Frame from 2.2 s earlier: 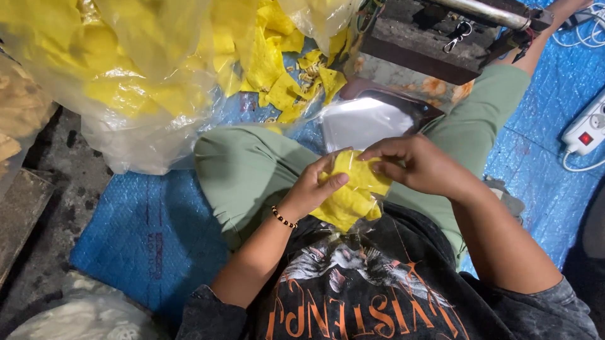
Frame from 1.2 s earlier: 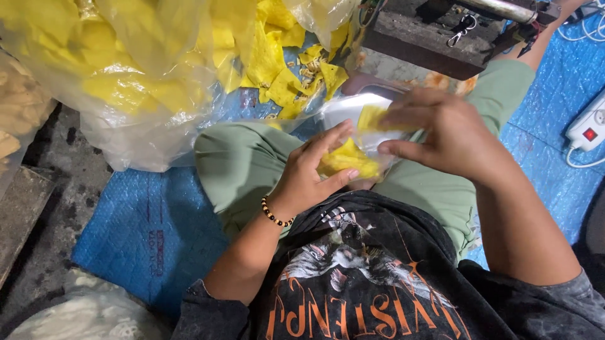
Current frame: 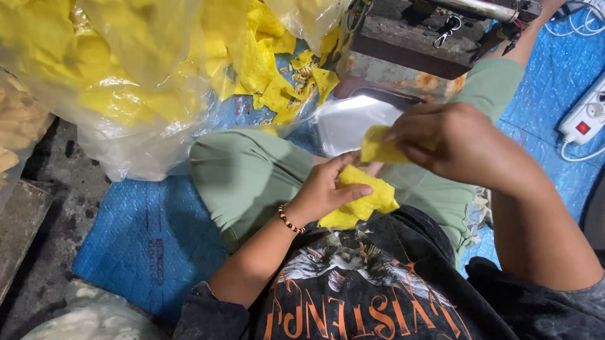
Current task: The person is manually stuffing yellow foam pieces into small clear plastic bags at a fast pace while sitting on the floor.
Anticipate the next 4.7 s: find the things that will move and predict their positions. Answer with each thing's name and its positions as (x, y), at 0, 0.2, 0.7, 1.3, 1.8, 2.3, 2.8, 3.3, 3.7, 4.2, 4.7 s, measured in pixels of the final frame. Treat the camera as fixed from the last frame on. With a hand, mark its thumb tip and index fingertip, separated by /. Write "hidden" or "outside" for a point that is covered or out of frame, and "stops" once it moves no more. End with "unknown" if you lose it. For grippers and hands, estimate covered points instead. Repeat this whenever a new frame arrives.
small clear plastic bag of yellow pieces: (359, 196) (358, 194) (351, 188) (360, 208) (363, 201) (372, 203) (368, 199) (360, 200) (364, 203) (390, 202) (389, 211)
yellow foam piece: (383, 144) (368, 152) hidden hidden hidden hidden hidden hidden hidden hidden hidden
left hand: (368, 192)/(364, 155) (364, 182)/(357, 158) (354, 167)/(351, 153) (361, 178)/(368, 152) (356, 184)/(366, 151) (362, 178)/(371, 162) (359, 175)/(365, 154) (360, 197)/(366, 162) (359, 205)/(370, 176) (383, 209)/(398, 159) outside
right hand: (410, 148)/(395, 138) (384, 151)/(379, 148) (372, 170)/(367, 154) (381, 178)/(382, 177) (513, 147)/(517, 145) (449, 217)/(455, 205) (459, 172)/(458, 158) (392, 189)/(380, 181) (413, 191)/(404, 179) (435, 195)/(430, 194) (441, 194)/(432, 191)

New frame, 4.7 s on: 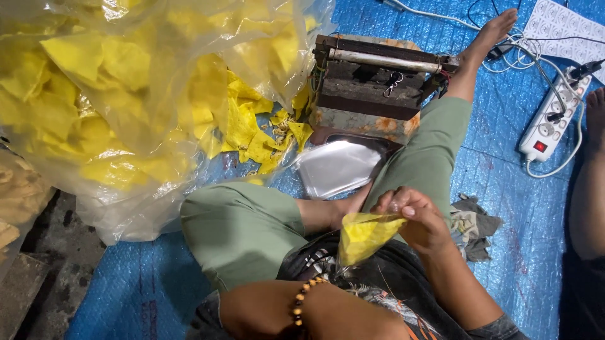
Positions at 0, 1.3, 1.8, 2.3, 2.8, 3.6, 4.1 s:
small clear plastic bag of yellow pieces: (366, 235) (367, 236) (368, 231) (351, 221) (345, 217) (357, 222) (350, 263)
left hand: outside outside (450, 326)/(434, 325) (345, 210)/(341, 190) (331, 193)/(336, 169) (345, 202)/(343, 157) (349, 229)/(356, 194)
right hand: (407, 212)/(399, 211) (402, 211)/(397, 211) (402, 207)/(397, 208) (390, 196)/(380, 189) (399, 183)/(379, 181) (416, 206)/(392, 168) (423, 263)/(397, 226)

